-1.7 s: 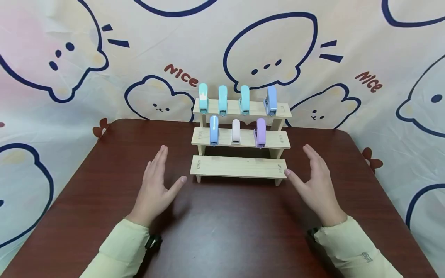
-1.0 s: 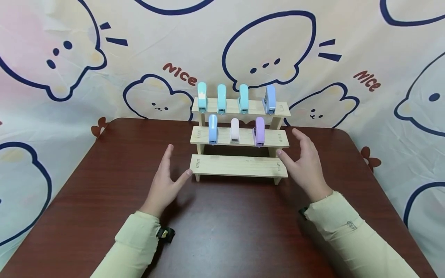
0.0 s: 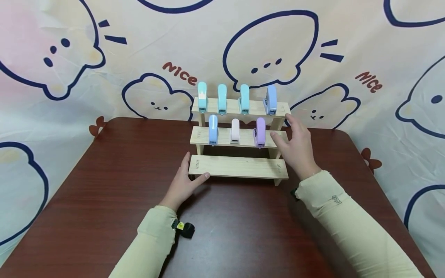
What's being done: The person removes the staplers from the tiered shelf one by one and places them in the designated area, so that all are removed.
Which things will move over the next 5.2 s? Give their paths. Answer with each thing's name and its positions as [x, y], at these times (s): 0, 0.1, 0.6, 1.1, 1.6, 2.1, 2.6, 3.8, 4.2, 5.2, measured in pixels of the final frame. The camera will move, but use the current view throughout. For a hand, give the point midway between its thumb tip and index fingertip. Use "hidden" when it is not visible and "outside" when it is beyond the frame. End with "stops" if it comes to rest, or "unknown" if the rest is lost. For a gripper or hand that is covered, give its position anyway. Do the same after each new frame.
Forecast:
periwinkle blue stapler: [271, 100] [271, 100] [271, 100] [270, 98] [277, 97] [292, 99] [304, 103] [322, 125] [324, 130] [331, 146]
right hand: [274, 122] [273, 120] [264, 108] [267, 106] [277, 104] [292, 106] [304, 110] [321, 131] [324, 137] [331, 151]

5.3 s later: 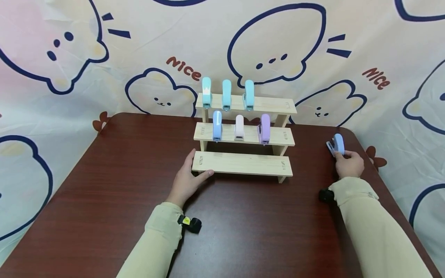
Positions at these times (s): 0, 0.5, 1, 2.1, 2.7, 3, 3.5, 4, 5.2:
teal stapler: [249, 95] [249, 95] [249, 95] [249, 95] [249, 95] [249, 95] [249, 95] [249, 94] [268, 94]
right hand: [335, 150] [335, 151] [344, 151] [317, 125] [277, 116] [261, 111] [246, 96] [242, 95] [262, 94]

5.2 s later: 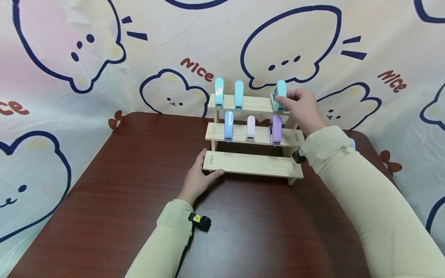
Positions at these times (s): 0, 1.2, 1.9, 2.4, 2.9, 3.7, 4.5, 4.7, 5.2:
teal stapler: [280, 96] [320, 107] [332, 123] [339, 135] [333, 149] stops
right hand: [274, 96] [313, 107] [328, 122] [334, 133] [333, 148] [333, 151] [338, 133] [334, 125] [308, 110]

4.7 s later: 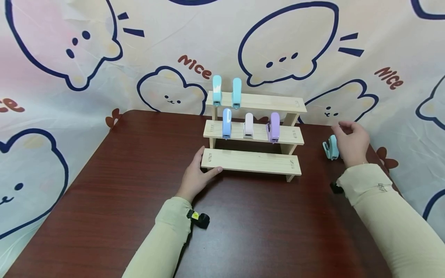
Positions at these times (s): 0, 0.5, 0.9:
right hand: [332, 122] [305, 107] [287, 102]

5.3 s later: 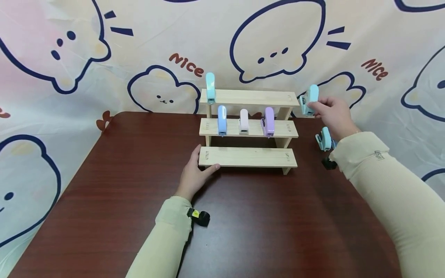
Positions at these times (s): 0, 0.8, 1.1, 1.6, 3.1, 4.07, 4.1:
teal stapler: [311, 100] [310, 136] [308, 138] stops
right hand: [303, 102] [306, 136] [304, 140] [304, 141] [304, 145] [310, 142] [311, 142]

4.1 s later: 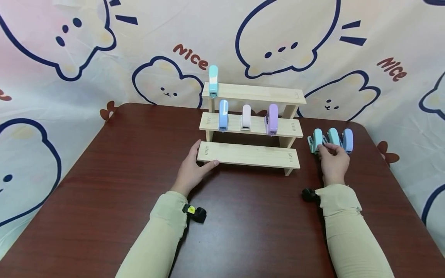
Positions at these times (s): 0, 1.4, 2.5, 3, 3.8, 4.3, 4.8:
teal stapler: [213, 81] [213, 81] [215, 81] [215, 81] [249, 74] [290, 73] [345, 94]
right hand: [318, 143] [282, 124] [212, 81] [209, 82] [243, 73] [285, 72] [341, 92]

